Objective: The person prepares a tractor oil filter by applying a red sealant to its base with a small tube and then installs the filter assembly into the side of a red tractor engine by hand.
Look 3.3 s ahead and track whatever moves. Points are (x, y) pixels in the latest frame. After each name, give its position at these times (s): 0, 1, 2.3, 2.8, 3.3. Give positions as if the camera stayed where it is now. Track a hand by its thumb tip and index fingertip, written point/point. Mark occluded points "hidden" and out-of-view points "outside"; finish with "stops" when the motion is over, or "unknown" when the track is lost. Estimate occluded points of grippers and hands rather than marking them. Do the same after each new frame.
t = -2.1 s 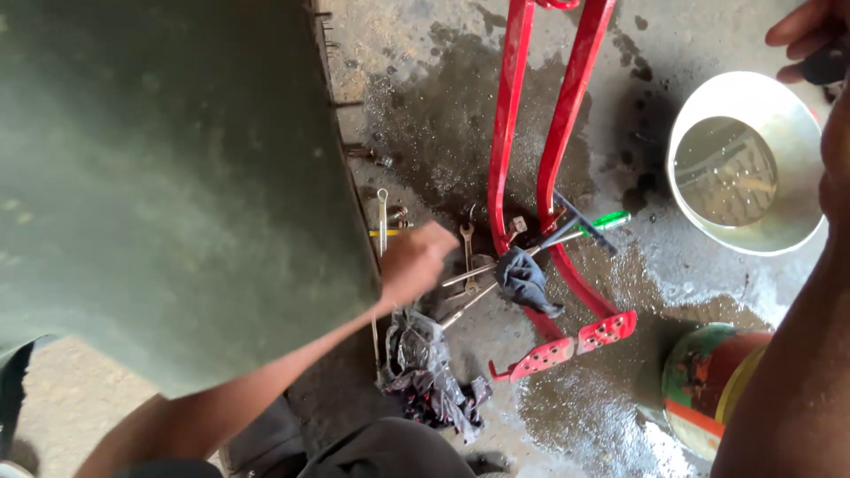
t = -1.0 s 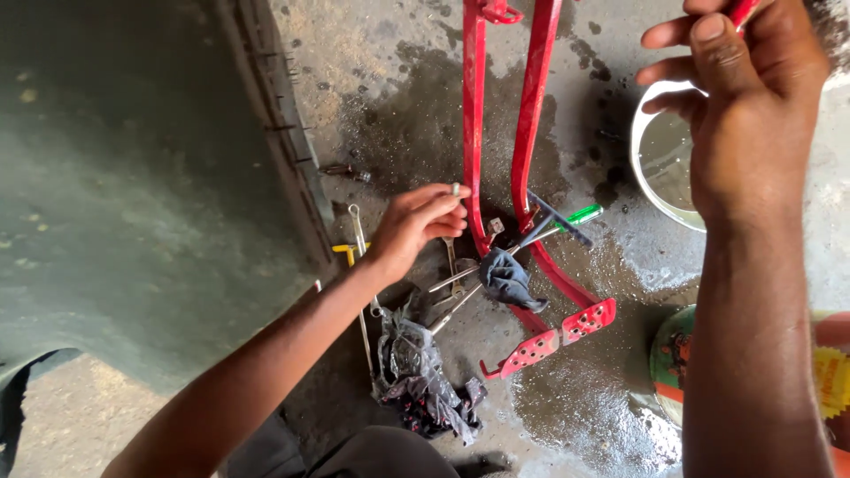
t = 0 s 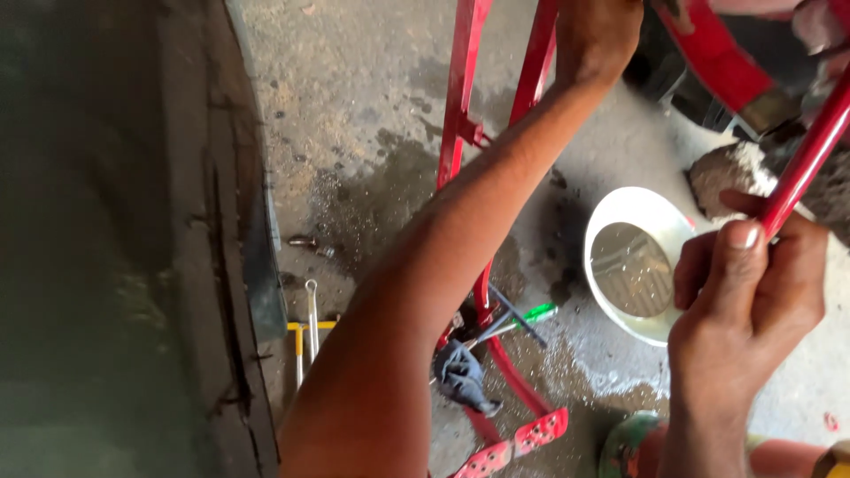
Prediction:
red linkage rod with eye end: (810, 153) (792, 123) (751, 87) (721, 77) (723, 78)
right hand: (749, 218)/(729, 217) (694, 223)/(691, 215) (648, 188)/(644, 183) (623, 163)/(608, 171) (619, 163)/(605, 174)

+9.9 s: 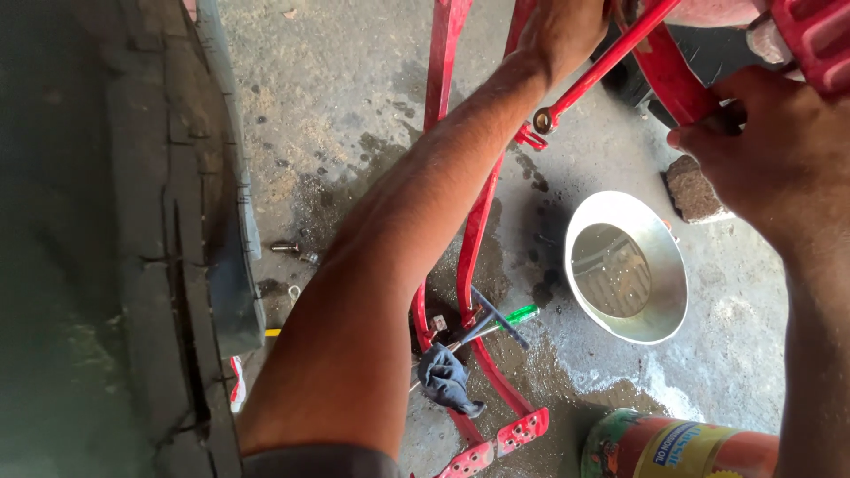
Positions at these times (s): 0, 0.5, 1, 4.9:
right hand: (675, 138)/(707, 106) (674, 139)/(708, 102) (680, 133)/(711, 97) (700, 107)/(727, 74)

